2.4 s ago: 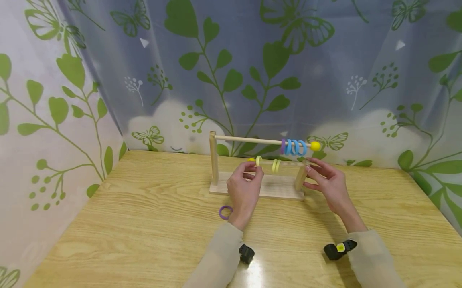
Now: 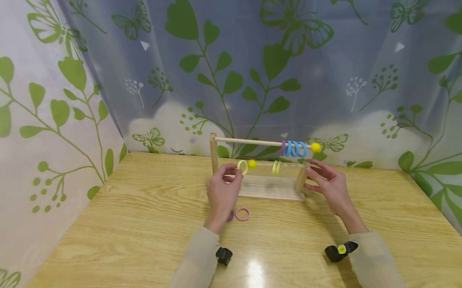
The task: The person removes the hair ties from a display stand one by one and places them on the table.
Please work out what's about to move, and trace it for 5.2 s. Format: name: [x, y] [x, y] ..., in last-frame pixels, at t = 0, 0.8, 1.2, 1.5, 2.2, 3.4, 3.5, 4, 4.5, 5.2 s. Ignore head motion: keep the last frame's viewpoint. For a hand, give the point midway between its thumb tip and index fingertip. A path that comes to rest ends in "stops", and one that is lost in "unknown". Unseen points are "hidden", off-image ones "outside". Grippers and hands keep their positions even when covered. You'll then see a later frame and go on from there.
yellow hair tie: [243, 167] [244, 174] [251, 184] [255, 189] [259, 199] [259, 210] [258, 210] [259, 212] stops
left hand: [239, 168] [238, 172] [245, 181] [249, 185] [254, 192] [255, 202] [255, 203] [255, 204] [255, 203] [256, 187]

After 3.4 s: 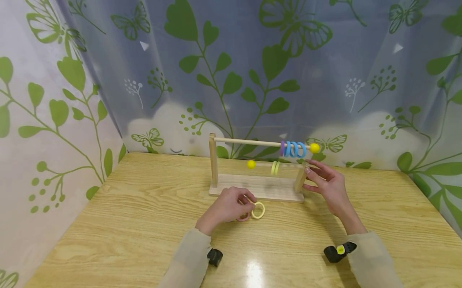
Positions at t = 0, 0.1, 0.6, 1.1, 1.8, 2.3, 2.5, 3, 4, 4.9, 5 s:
left hand: [254, 203] [254, 203] [254, 204] [254, 203] [255, 188] [260, 180] [262, 178] [268, 175] [272, 170] stops

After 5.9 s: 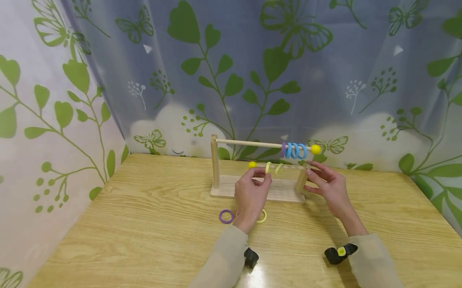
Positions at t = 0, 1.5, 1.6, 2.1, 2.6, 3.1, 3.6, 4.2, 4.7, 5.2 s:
yellow hair tie: [269, 168] [258, 165] [258, 165] [254, 164] [252, 164] [248, 164] [243, 165] [243, 169] [246, 174] [253, 180]
left hand: [266, 172] [256, 169] [256, 168] [252, 167] [249, 166] [246, 165] [241, 165] [238, 167] [241, 171] [248, 176]

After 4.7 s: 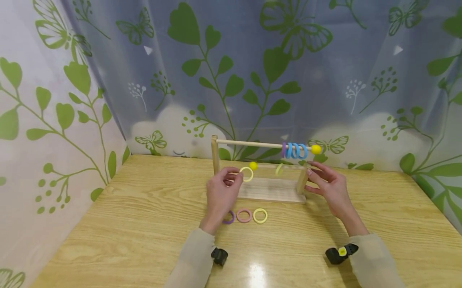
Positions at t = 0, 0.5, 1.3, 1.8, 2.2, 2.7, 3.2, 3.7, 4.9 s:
yellow hair tie: [246, 174] [253, 181] [261, 187] [267, 191] [272, 196] [276, 202] [278, 208] [277, 211] [276, 217]
left hand: [241, 171] [248, 176] [256, 181] [262, 186] [266, 189] [271, 194] [272, 200] [272, 203] [272, 205]

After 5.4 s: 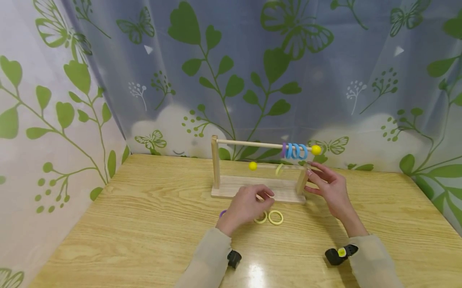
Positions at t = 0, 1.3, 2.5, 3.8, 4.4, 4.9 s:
yellow hair tie: [279, 169] [279, 169] [279, 169] [275, 167] [271, 167] [267, 166]
left hand: [271, 196] [274, 174] [277, 171] [273, 170] [269, 169] [266, 169]

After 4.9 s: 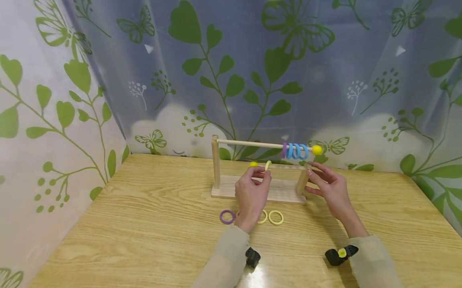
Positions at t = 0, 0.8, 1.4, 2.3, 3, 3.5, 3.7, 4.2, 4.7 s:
yellow hair tie: [268, 166] [262, 166] [258, 165] [253, 164] [246, 163] [245, 166] [245, 167] [246, 170] [255, 176]
left hand: [266, 169] [260, 169] [257, 169] [252, 168] [245, 167] [243, 167] [242, 167] [242, 169] [250, 173]

